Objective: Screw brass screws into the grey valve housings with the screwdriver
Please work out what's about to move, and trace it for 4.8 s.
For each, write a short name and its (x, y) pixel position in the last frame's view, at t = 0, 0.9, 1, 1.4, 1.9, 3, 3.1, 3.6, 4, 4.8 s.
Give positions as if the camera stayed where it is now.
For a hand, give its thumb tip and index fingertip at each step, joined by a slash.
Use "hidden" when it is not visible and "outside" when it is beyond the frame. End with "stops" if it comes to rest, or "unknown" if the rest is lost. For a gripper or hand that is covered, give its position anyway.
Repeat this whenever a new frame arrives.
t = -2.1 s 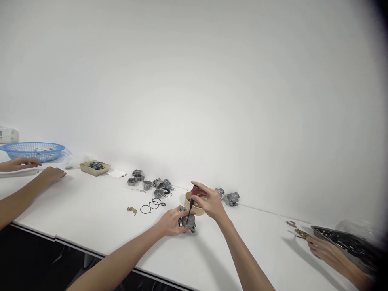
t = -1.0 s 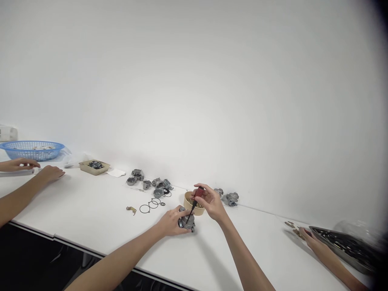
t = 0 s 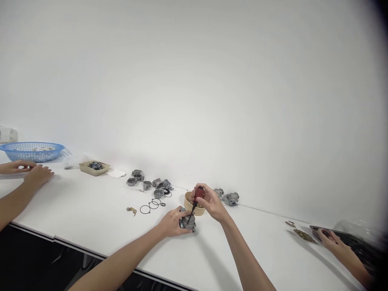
red-handled screwdriver: (195, 203) (194, 203) (193, 204) (195, 203) (196, 203) (198, 202) (198, 204) (196, 202) (194, 201) (205, 221)
left hand: (193, 233)/(193, 212) (193, 232)/(193, 212) (192, 232)/(193, 212) (193, 232)/(193, 212) (192, 233)/(193, 212) (194, 233)/(193, 213) (193, 233)/(193, 212) (193, 233)/(193, 212) (192, 232)/(194, 212) (186, 223)/(187, 207)
right hand: (197, 197)/(195, 188) (197, 197)/(194, 188) (197, 198)/(192, 189) (197, 194)/(197, 186) (198, 196)/(198, 187) (198, 195)/(199, 186) (199, 196)/(200, 188) (197, 196)/(197, 186) (198, 198)/(195, 187) (200, 217)/(199, 211)

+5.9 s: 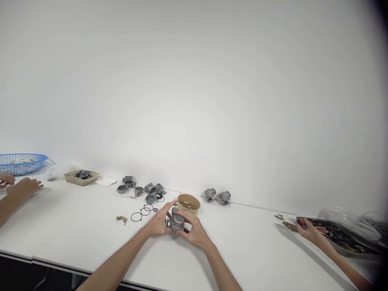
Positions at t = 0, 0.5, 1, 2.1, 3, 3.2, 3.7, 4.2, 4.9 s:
red-handled screwdriver: hidden (194, 235) (194, 235) (194, 235) (181, 217) (181, 217) (180, 218) (178, 221) (178, 221)
grey valve housing: (176, 221) (217, 203) (213, 201) stops
small brass lever bracket: (122, 219) (122, 219) (122, 219) (122, 219) (122, 219) (122, 219) (123, 219) (168, 199) (173, 207)
left hand: (175, 231)/(177, 200) (173, 218)/(175, 211) (172, 216)/(175, 214) unknown
right hand: (194, 219)/(195, 210) (214, 208)/(219, 203) (210, 202)/(215, 198) (175, 209)/(173, 208) (187, 214)/(187, 210) (185, 215)/(185, 210) (179, 219)/(174, 217) (178, 204)/(175, 203) (175, 211)/(174, 205)

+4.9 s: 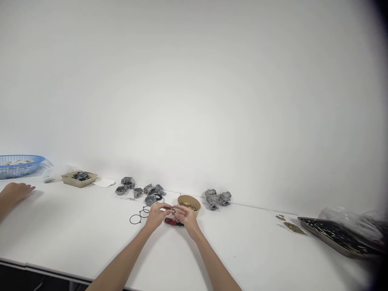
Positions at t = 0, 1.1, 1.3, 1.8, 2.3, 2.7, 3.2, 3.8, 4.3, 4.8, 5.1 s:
small brass lever bracket: (173, 209) (174, 213) (174, 213) (173, 210) (174, 213) (168, 214) (173, 215) (173, 213) (173, 214) (171, 214) (167, 217)
left hand: (171, 209)/(173, 208) (174, 213)/(176, 214) (173, 214)/(177, 215) (172, 213)/(175, 208) (172, 212)/(173, 216) (169, 208)/(169, 210) (173, 212)/(175, 214) (173, 216)/(174, 210) (172, 224)/(174, 214) (173, 217)/(172, 215) (171, 213)/(169, 216)
right hand: (174, 213)/(174, 206) (173, 218)/(175, 212) (174, 219)/(174, 213) (176, 209)/(177, 207) (176, 207)/(175, 208) (170, 218)/(170, 222) (168, 219)/(168, 221) (172, 215)/(172, 214) (174, 215)/(173, 207) (173, 216)/(170, 212) (173, 223)/(169, 217)

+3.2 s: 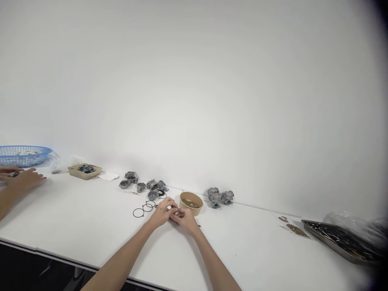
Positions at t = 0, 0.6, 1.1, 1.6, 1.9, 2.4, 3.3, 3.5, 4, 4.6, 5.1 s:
red-handled screwdriver: (180, 221) (180, 221) (180, 221) (180, 221) (181, 218) (192, 211) (181, 206) stops
small brass lever bracket: (176, 211) (177, 209) (176, 210) (174, 210) (170, 212) (170, 212) (170, 208) (167, 206) stops
left hand: (176, 208)/(178, 210) (176, 212)/(177, 206) (175, 220)/(177, 210) (176, 213)/(175, 211) (174, 209)/(172, 211) (172, 207)/(171, 206) (172, 203)/(168, 202) (170, 201)/(168, 201) (164, 202)/(162, 201) stops
right hand: (171, 214)/(171, 217) (175, 211)/(175, 210) (177, 211)/(176, 203) (176, 212)/(173, 208) (176, 219)/(171, 212) (187, 204)/(188, 197) (184, 205)/(187, 202) (184, 204)/(186, 200) (187, 203)/(187, 200) stops

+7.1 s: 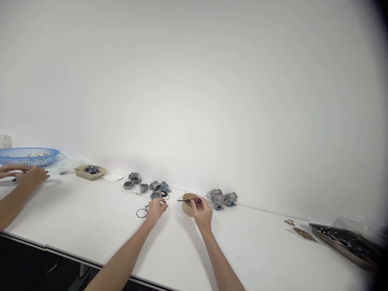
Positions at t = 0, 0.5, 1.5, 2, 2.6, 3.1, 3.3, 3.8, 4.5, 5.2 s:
red-handled screwdriver: (190, 201) (174, 214) stops
small brass lever bracket: (165, 205) (174, 200) (177, 207) (177, 210) (177, 208) (178, 203) (180, 204) stops
left hand: (168, 205)/(167, 205) (175, 207)/(172, 204) (177, 203)/(178, 204) (176, 202)/(176, 202) (174, 200)/(175, 200) (176, 205)/(177, 204) stops
right hand: (192, 201)/(193, 198) (179, 223)/(176, 218) (179, 210)/(179, 213) (180, 206)/(179, 213) (178, 208)/(178, 213) (182, 205)/(181, 214) (183, 203)/(184, 214) (180, 208)/(184, 218) (180, 209)/(181, 216) (181, 209)/(178, 214)

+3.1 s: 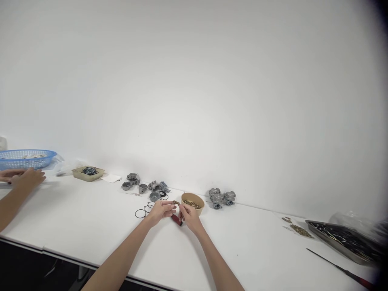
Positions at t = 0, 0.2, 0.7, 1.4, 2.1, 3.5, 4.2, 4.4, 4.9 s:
left hand: (175, 205)/(176, 204) (176, 206)/(175, 205) (176, 205)/(175, 206) (176, 206)/(174, 206) (176, 204)/(174, 206) (177, 206)/(177, 208) (176, 206)/(174, 208) (175, 205)/(172, 211) (173, 204)/(170, 214)
right hand: (180, 204)/(180, 213) (181, 203)/(183, 214) (179, 208)/(182, 218) (179, 208)/(179, 216) (179, 208)/(177, 213) (177, 211)/(175, 206) (179, 208)/(179, 207) (179, 208)/(179, 207) (179, 212)/(179, 211)

